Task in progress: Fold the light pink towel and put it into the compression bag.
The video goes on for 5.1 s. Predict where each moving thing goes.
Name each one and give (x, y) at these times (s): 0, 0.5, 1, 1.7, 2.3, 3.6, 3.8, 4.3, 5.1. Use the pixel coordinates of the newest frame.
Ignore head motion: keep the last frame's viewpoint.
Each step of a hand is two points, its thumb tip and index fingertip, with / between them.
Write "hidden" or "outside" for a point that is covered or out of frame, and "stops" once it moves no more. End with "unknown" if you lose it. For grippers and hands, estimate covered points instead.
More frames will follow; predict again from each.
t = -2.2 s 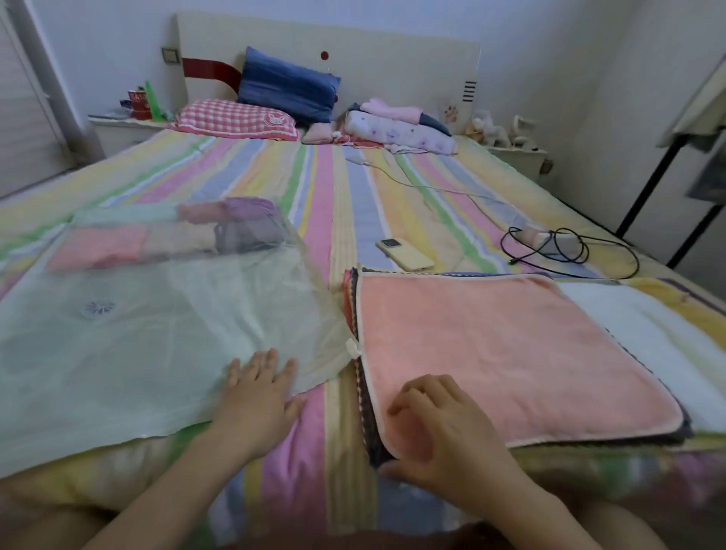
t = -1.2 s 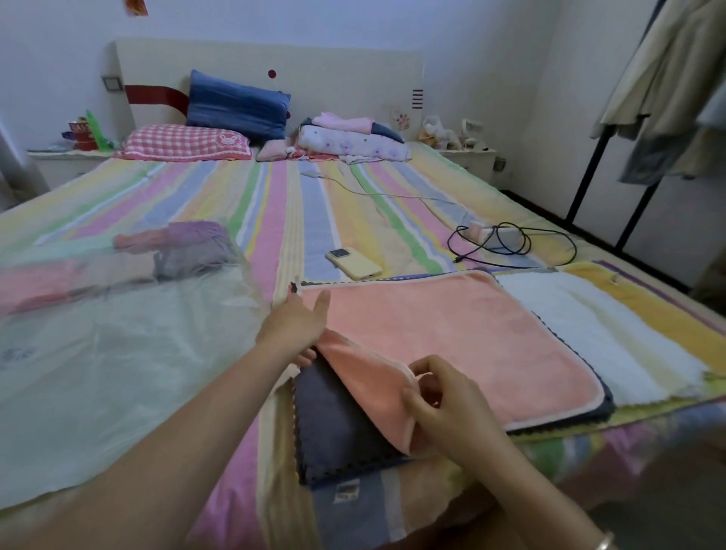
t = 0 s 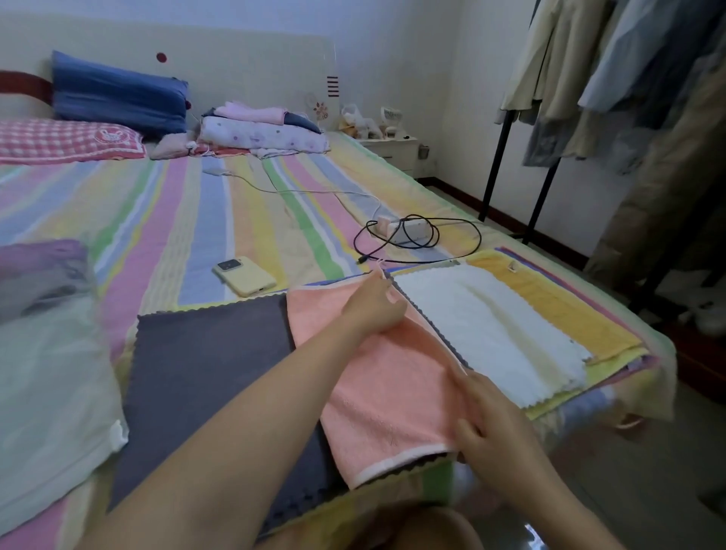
light pink towel: (386, 380) (373, 370) (352, 376) (265, 448) (284, 418) (211, 447) (268, 424) (274, 424) (201, 426)
left hand: (399, 300)/(392, 284) (310, 379)/(296, 359) (287, 402)/(281, 391) (172, 421)/(156, 403) (260, 281)/(253, 292) (105, 438)/(125, 462) (217, 379)/(233, 338) (243, 416)/(266, 358) (154, 417)/(146, 386)
right hand: (461, 421)/(443, 363) (460, 388)/(457, 359) (424, 400)/(438, 372) (360, 381)/(381, 360) (349, 298)/(352, 311) (345, 391)/(326, 407) (308, 389)/(345, 367) (275, 403)/(303, 336) (226, 386)/(264, 367)

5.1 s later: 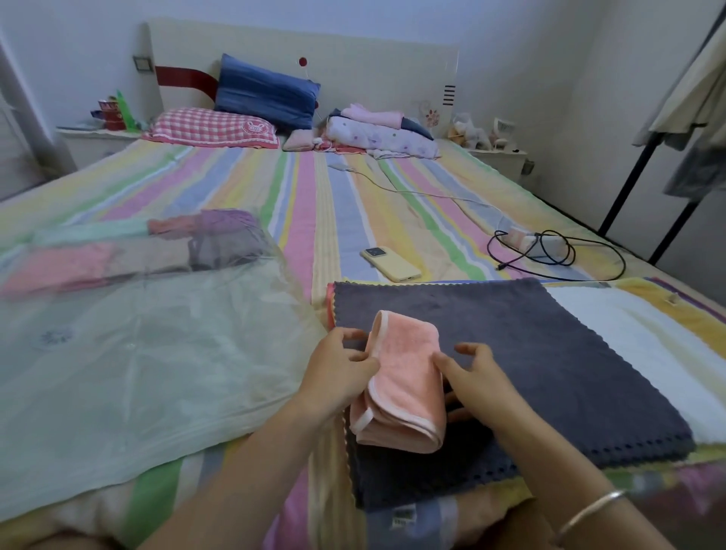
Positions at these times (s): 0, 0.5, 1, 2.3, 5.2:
light pink towel: (402, 381) (376, 389) (222, 421) (172, 360) hidden
clear plastic compression bag: (142, 346) (142, 346) (142, 346) (162, 338) (174, 304)
left hand: (371, 364)/(368, 338) (365, 327)/(352, 329) (198, 347)/(179, 339) (97, 450)/(107, 448) outside
right hand: (432, 352)/(451, 345) (389, 358)/(407, 306) (227, 417)/(226, 340) (177, 365)/(153, 311) unknown

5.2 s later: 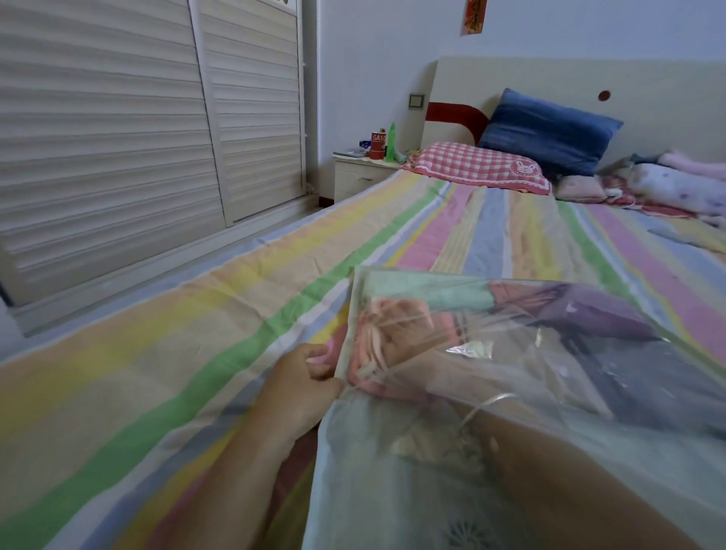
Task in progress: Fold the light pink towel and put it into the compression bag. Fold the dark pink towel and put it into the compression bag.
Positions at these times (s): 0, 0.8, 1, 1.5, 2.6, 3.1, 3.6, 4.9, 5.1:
clear plastic compression bag: (499, 425) outside stops

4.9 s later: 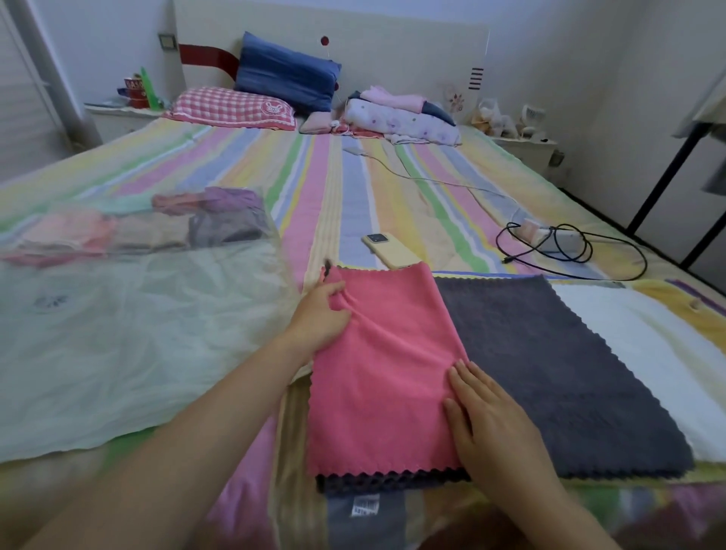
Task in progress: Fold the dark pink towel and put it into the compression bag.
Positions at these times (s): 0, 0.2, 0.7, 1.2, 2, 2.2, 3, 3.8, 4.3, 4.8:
dark pink towel with gray reverse side: (386, 365) (388, 364) (390, 349) (382, 333) (399, 340) (400, 342) (409, 293) (481, 302) (441, 298) (441, 378)
left hand: (347, 307)/(345, 277) (348, 313)/(327, 280) (374, 459)/(371, 426) (357, 467)/(374, 411) (325, 470)/(339, 416) (321, 465)/(334, 414) (371, 312)/(364, 278) (328, 329)/(312, 329) (271, 269)/(265, 270) (339, 305)/(349, 289)
right hand: (450, 398)/(452, 380) (447, 398)/(445, 379) (466, 468)/(460, 437) (492, 401)/(481, 403) (405, 437)/(389, 445) (387, 466)/(351, 453) (425, 264)/(404, 252) (592, 103)/(565, 87) outside/(694, 190) (534, 317)/(530, 317)

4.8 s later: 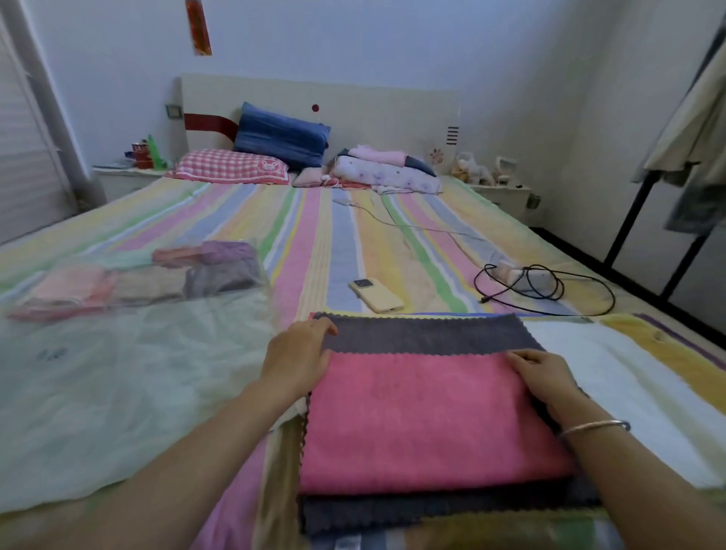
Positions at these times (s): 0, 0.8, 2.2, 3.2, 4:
dark pink towel with gray reverse side: (429, 420) (405, 424) (363, 412) (384, 425) (373, 426)
left hand: (323, 350)/(332, 334) (373, 368)/(391, 370) (385, 498)/(392, 437) (356, 392)/(351, 393) (352, 410)/(374, 371)
right hand: (505, 354)/(503, 354) (442, 374)/(428, 333) (433, 492)/(399, 437) (430, 397)/(431, 418) (362, 445)/(370, 411)

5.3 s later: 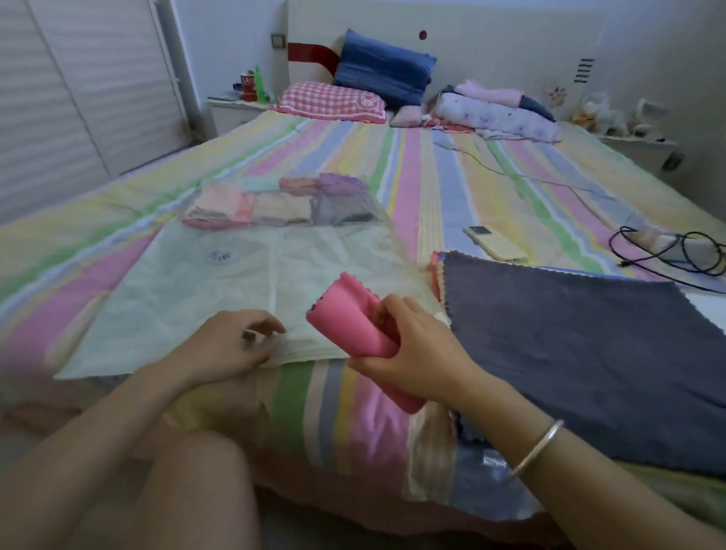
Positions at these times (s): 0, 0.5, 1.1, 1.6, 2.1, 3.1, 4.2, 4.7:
dark pink towel with gray reverse side: (363, 335) (289, 336) (267, 196) (247, 181) (224, 181) (211, 182) (208, 188) hidden
clear plastic compression bag: (272, 266) (291, 257) (287, 279) (305, 255) (299, 243) (295, 238) (294, 239) (300, 241)
left hand: (280, 346)/(285, 337) (266, 242)/(277, 243) (240, 182)/(255, 202) (201, 178)/(199, 182) (215, 203)/(208, 183) (197, 191)/(201, 196) (200, 203)/(196, 196) (191, 211)/(197, 189)
right hand: (346, 361)/(375, 323) (273, 338)/(292, 320) (255, 227)/(259, 201) (249, 189)/(247, 172) (232, 179)/(225, 175) (211, 184)/(216, 183) (204, 198)/(194, 180) unknown

